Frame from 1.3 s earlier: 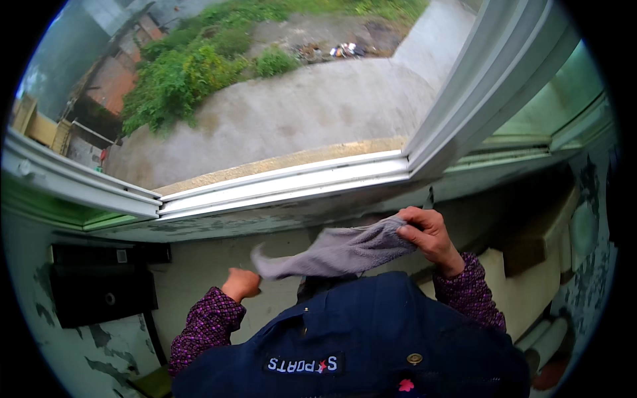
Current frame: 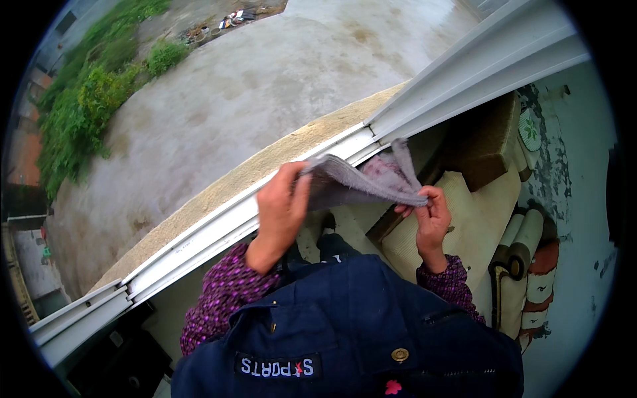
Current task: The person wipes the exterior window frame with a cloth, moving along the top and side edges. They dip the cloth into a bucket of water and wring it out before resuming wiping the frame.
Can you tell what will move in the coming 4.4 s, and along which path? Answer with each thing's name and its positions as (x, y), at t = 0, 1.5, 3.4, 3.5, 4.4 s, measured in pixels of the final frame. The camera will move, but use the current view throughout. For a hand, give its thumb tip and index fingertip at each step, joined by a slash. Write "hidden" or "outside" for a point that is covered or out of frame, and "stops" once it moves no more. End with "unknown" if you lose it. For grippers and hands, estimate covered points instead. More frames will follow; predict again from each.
gray cleaning cloth: (364, 179) (357, 192) (349, 209) (342, 210) (332, 200)
left hand: (302, 177)/(302, 167) (329, 194)/(330, 164) (326, 257)/(327, 248) (322, 262)/(323, 252) (305, 256)/(307, 252)
right hand: (416, 199)/(415, 193) (409, 199)/(407, 193) (374, 172)/(372, 165) (368, 178)/(366, 169) (352, 183)/(352, 171)

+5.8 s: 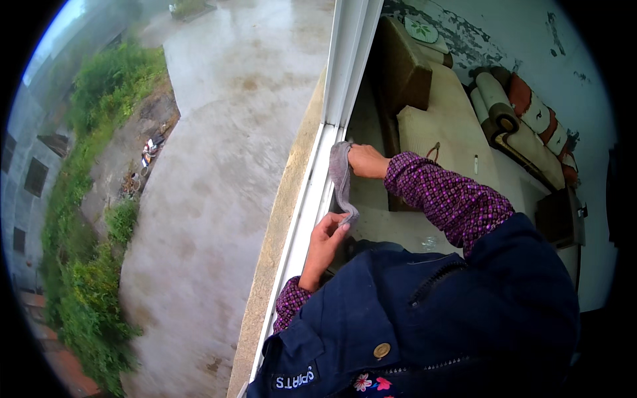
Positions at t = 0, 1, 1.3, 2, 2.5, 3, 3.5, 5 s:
gray cleaning cloth: (339, 177) (354, 180) (364, 176) (380, 159) (404, 139) (414, 220) (483, 277) (531, 270)
left hand: (347, 225)/(347, 224) (375, 241)/(367, 224) (390, 208)/(383, 197) (365, 215)/(365, 205) (361, 213)/(360, 203) (387, 188)/(388, 189) (490, 246)/(490, 248) (532, 266)/(531, 265)
right hand: (352, 162)/(351, 161) (351, 150)/(350, 146) (358, 143)/(353, 139) (409, 127)/(391, 124) (436, 125)/(417, 116) (425, 214)/(422, 217) (481, 302)/(481, 299) (529, 276)/(527, 276)

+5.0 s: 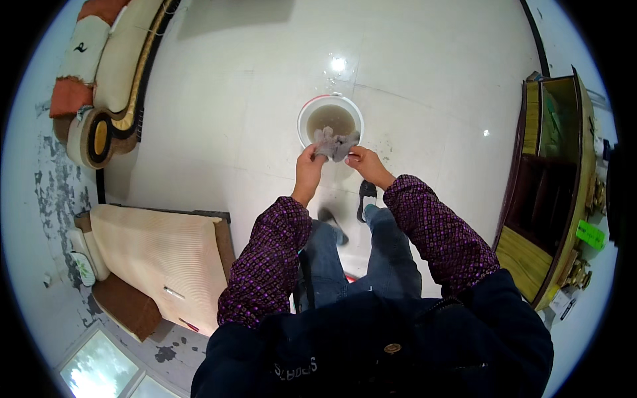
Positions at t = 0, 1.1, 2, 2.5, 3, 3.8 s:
gray cleaning cloth: (334, 144) (334, 132) (333, 132) (332, 132) (348, 126) hidden
left hand: (323, 155)/(322, 143) (323, 125)/(325, 128) (330, 136)/(330, 135) (326, 128)/(327, 122) (331, 128)/(327, 134) (358, 132)/(358, 125)
right hand: (347, 160)/(348, 153) (334, 133)/(339, 126) unknown

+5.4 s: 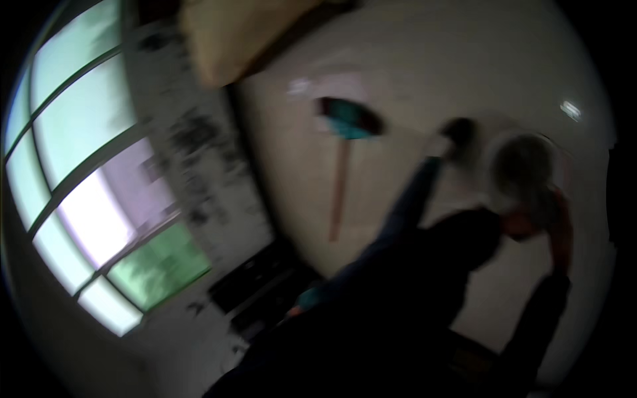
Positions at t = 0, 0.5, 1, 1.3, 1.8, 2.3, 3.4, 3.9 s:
gray cleaning cloth: (539, 207) (550, 256) (551, 248) (551, 250) (492, 305) (181, 261) (171, 217) (158, 184)
left hand: (542, 227)/(545, 226) (553, 260)/(553, 266) (546, 267)/(536, 260) (547, 272)/(537, 255) (458, 299)/(476, 284) (182, 269)/(176, 261) (164, 218)/(165, 217) (158, 192)/(157, 188)
right hand: (558, 219)/(558, 201) (568, 236)/(564, 231) (553, 221)/(555, 227) (555, 227)/(559, 230) (527, 326)/(525, 287) (179, 262)/(175, 237) (173, 209)/(178, 208) (155, 174)/(155, 175)

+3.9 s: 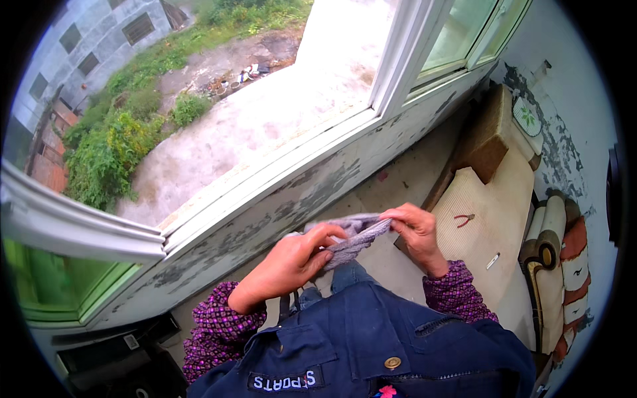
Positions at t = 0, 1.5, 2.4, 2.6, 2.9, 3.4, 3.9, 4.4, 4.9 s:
gray cleaning cloth: (348, 237) (385, 129) (341, 146) (356, 137) (366, 133) (355, 125) (365, 124) (358, 123) (371, 122)
left hand: (329, 254)/(337, 240) (338, 145)/(345, 142) (330, 166)/(334, 163) (331, 159)/(334, 156) (342, 165)/(344, 156) (339, 157)/(347, 155) (350, 151)/(358, 146) (345, 151)/(356, 149) (358, 164)/(368, 160)
right hand: (386, 226)/(380, 219) (394, 130)/(398, 117) (339, 152)/(342, 148) (366, 137)/(368, 135) (377, 132)/(379, 128) (373, 116)/(375, 112) (395, 107)/(398, 105) (374, 118)/(376, 115) (395, 118)/(391, 105)

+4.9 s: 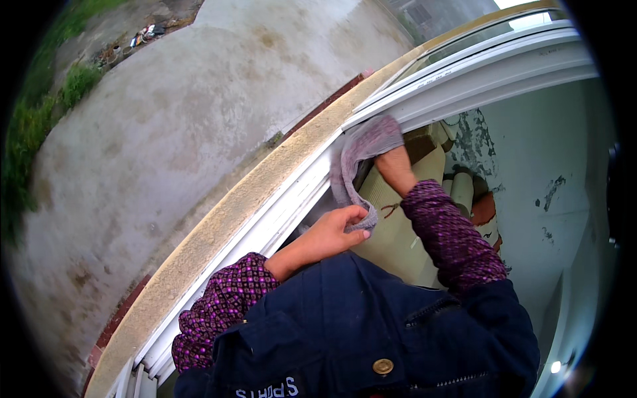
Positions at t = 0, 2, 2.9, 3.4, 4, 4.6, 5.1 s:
gray cleaning cloth: (356, 159) (314, 211) (222, 314) (189, 376) (192, 367) (180, 370) (188, 357)
left hand: (367, 236)/(367, 221) (315, 280)/(313, 254) (219, 377)/(213, 367) outside (225, 396)/(215, 390) outside/(204, 392) (214, 393)/(206, 387)
right hand: (372, 146)/(368, 127) (347, 169)/(334, 165) (234, 304)/(215, 301) (179, 364)/(168, 363) (177, 352)/(166, 352) (182, 361)/(163, 355) (197, 334)/(178, 320)

